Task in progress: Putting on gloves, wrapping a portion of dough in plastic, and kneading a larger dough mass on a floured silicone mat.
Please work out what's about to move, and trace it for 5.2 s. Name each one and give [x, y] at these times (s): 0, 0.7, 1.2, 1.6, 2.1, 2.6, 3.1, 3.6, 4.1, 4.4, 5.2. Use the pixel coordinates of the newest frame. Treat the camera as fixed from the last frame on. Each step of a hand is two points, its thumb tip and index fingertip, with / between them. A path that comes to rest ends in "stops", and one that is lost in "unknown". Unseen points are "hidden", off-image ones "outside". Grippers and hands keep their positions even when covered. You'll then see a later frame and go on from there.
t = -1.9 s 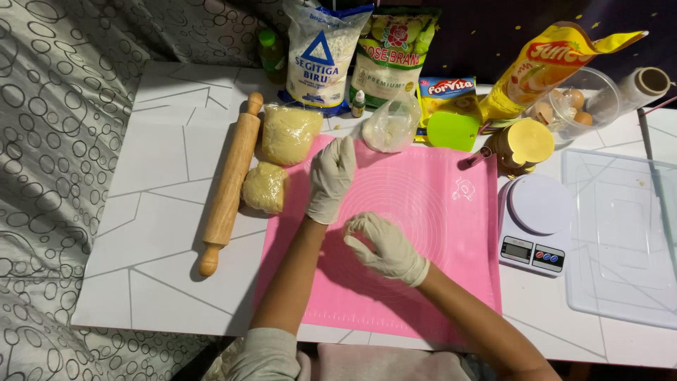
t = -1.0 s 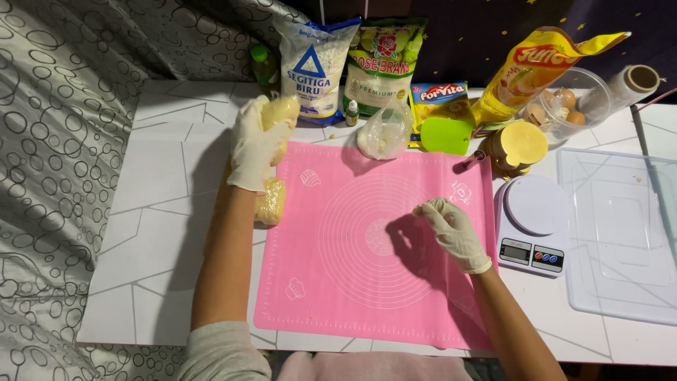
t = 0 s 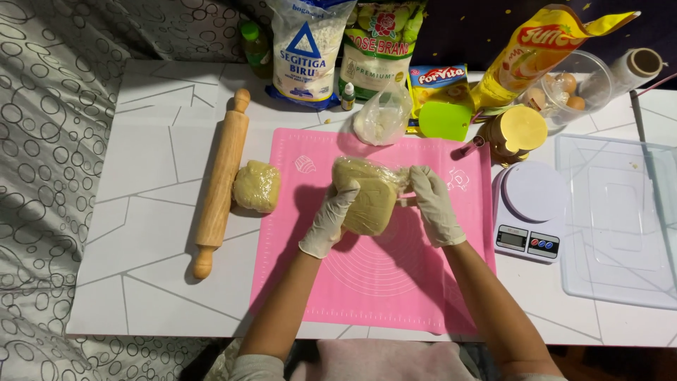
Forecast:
large dough mass: [366, 199] [378, 191] [366, 190] [334, 157] [321, 185] [348, 175] [344, 158] [347, 197] [362, 182] [362, 172] [368, 188]
clear plastic wrap sheet: [374, 178] [387, 190] [383, 200] [361, 198] [387, 182] [397, 162] [377, 211] [414, 172] [410, 174] [395, 177] [399, 184]
left hand: [358, 184]/[358, 166] [394, 234]/[362, 170] [354, 164]/[370, 164] [311, 143]/[316, 139] [293, 159]/[324, 158] [315, 148]/[349, 145] [322, 144]/[312, 143] [331, 165]/[342, 164] [339, 156]/[348, 155] [346, 147]/[354, 147] [358, 148]/[359, 143]
right hand: [411, 164]/[405, 177] [400, 183]/[404, 186] [440, 153]/[439, 155] [368, 241]/[383, 268] [479, 150]/[478, 162] [373, 196]/[375, 166] [379, 237]/[395, 251] [489, 135]/[511, 144] [403, 177]/[399, 179] [397, 187]/[423, 141] [409, 180]/[406, 166]

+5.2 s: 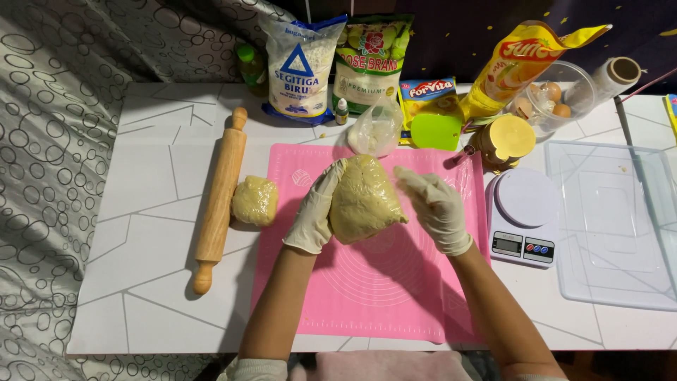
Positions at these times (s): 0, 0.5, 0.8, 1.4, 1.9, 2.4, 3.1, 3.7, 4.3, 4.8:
large dough mass: [364, 199] [346, 165] [374, 178] [388, 197] [396, 195] [408, 187] [408, 194] [438, 201] [473, 191] [411, 213]
clear plastic wrap sheet: [394, 194] [367, 221] [376, 243] [379, 250] [376, 241] [379, 249] [357, 228] [355, 278] [360, 234] [333, 229]
left hand: [353, 160]/[354, 155] [303, 144]/[331, 140] [327, 161]/[341, 155] [380, 205]/[383, 185] [345, 192]/[347, 193] [390, 242]/[381, 247] [282, 208]/[290, 230] [351, 204]/[345, 206] [342, 193]/[345, 183] [315, 210]/[314, 174]
right hand: [404, 190]/[401, 177] [373, 227]/[369, 207] [387, 185]/[393, 173] [415, 188]/[392, 184] [424, 179]/[400, 178] [432, 174]/[396, 171] [427, 176]/[408, 177] [464, 184]/[455, 178] [507, 172]/[492, 161] [417, 194]/[419, 189]

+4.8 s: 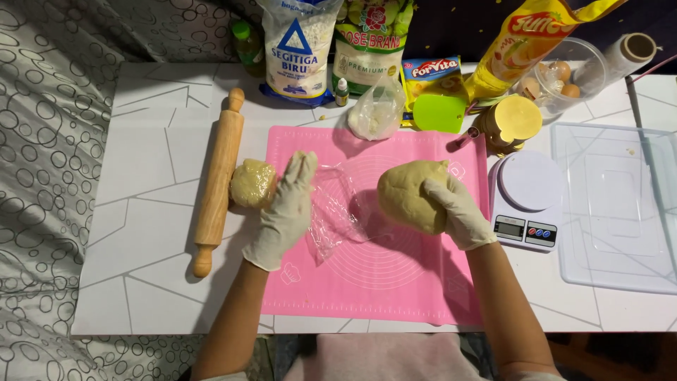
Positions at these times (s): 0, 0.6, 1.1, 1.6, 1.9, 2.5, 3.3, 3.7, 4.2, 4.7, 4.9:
large dough mass: [414, 196] [395, 198] [398, 195] [390, 198] [377, 206] [311, 162] stops
clear plastic wrap sheet: [333, 212] [243, 177] [171, 158] [151, 165] stops
left hand: [315, 193]/[314, 155] [215, 175]/[218, 157] [109, 151]/[112, 158] [339, 173]/[342, 179] [356, 175]/[366, 177] [276, 141]/[288, 134] [286, 139]/[291, 131] [286, 134]/[294, 128] [286, 138]/[291, 134] [280, 135]/[292, 132] [280, 135]/[290, 132]
right hand: [420, 177]/[422, 172] [399, 190]/[405, 169] [419, 173]/[413, 164] [394, 205]/[400, 171] [371, 213]/[368, 176] [391, 123]/[396, 119] [483, 163]/[492, 157] [483, 154]/[490, 152] [393, 145]/[401, 144] [370, 107]/[364, 94] [377, 104]/[373, 97]

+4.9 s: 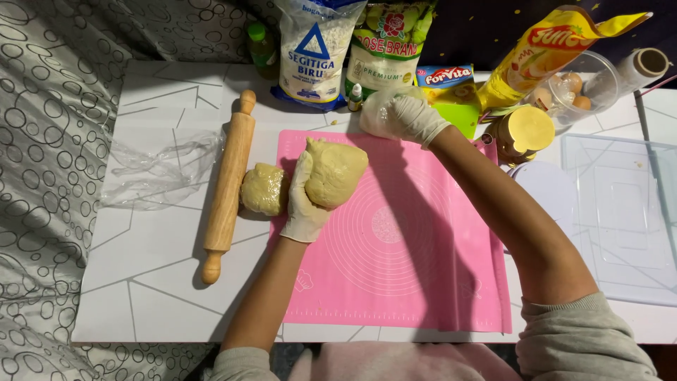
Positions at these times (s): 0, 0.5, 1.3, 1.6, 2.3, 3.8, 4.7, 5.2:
large dough mass: [335, 173] [337, 173] [337, 176] [333, 174] [322, 169] [323, 177] [299, 149] [272, 139]
left hand: [302, 145]/[311, 142] [308, 150]/[315, 142] [304, 149]/[307, 144] [306, 148]/[311, 139] [292, 149]/[302, 140] [292, 156]/[303, 148] [255, 138]/[268, 114] [224, 129]/[243, 107]
right hand: [393, 114]/[389, 107] [390, 123]/[407, 115] [390, 125]/[389, 128] [392, 112]/[389, 111] [407, 160]/[405, 152] [411, 246]/[408, 241] [452, 155]/[440, 149] [330, 151]/[323, 146]

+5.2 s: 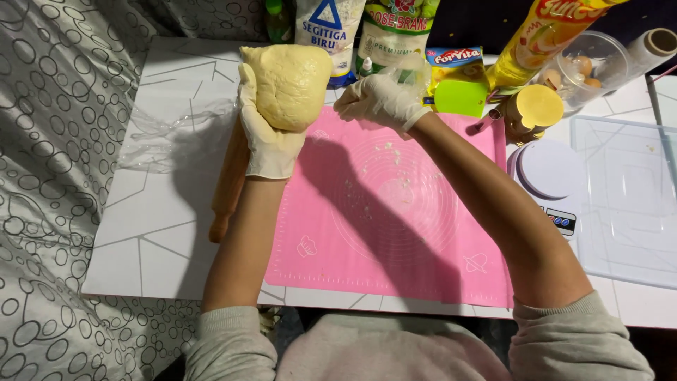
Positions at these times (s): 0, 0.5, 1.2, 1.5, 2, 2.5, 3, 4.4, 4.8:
large dough mass: [289, 86] [305, 95] [310, 89] [308, 91] [302, 90] [304, 90] stops
left hand: [244, 69]/[262, 53] [262, 76]/[282, 65] [269, 66]/[295, 56] [265, 67]/[292, 59] [260, 70]/[274, 63] [262, 67]/[276, 61] [264, 68]/[281, 63] [266, 67]/[288, 62] [265, 67]/[294, 60]
right hand: [343, 113]/[336, 109] [376, 201]/[369, 202] [379, 245]/[368, 207] [353, 189]/[347, 154] [350, 184]/[346, 144] [347, 174]/[342, 137] [386, 176]/[386, 136] [403, 175]/[418, 138] [396, 187]/[402, 148]

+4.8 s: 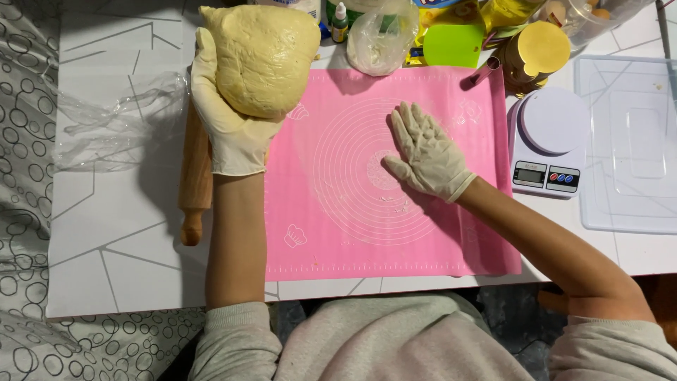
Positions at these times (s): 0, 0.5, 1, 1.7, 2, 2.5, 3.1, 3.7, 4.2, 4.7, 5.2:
large dough mass: [264, 60] [262, 60] [263, 61] [260, 68] [268, 67] [302, 78] [333, 98] [319, 87] [335, 91] [357, 110] [343, 106]
left hand: [201, 32]/[241, 17] [202, 31]/[235, 18] [202, 35]/[236, 17] [197, 38]/[219, 23] [207, 40]/[232, 30] [251, 49]/[288, 43] [311, 62]/[322, 56] [277, 56]/[315, 53] [292, 62]/[315, 57] [341, 58]/[325, 73] [334, 59]/[333, 70]
right hand: [385, 164]/[388, 117] [420, 141]/[421, 100] [367, 241]/[363, 183] [339, 219]/[314, 188] [331, 178]/[320, 136] [361, 192]/[347, 158] [417, 73]/[377, 70] [362, 192]/[339, 173] [387, 188]/[384, 187] [367, 83]/[357, 75] [353, 116]/[338, 69]

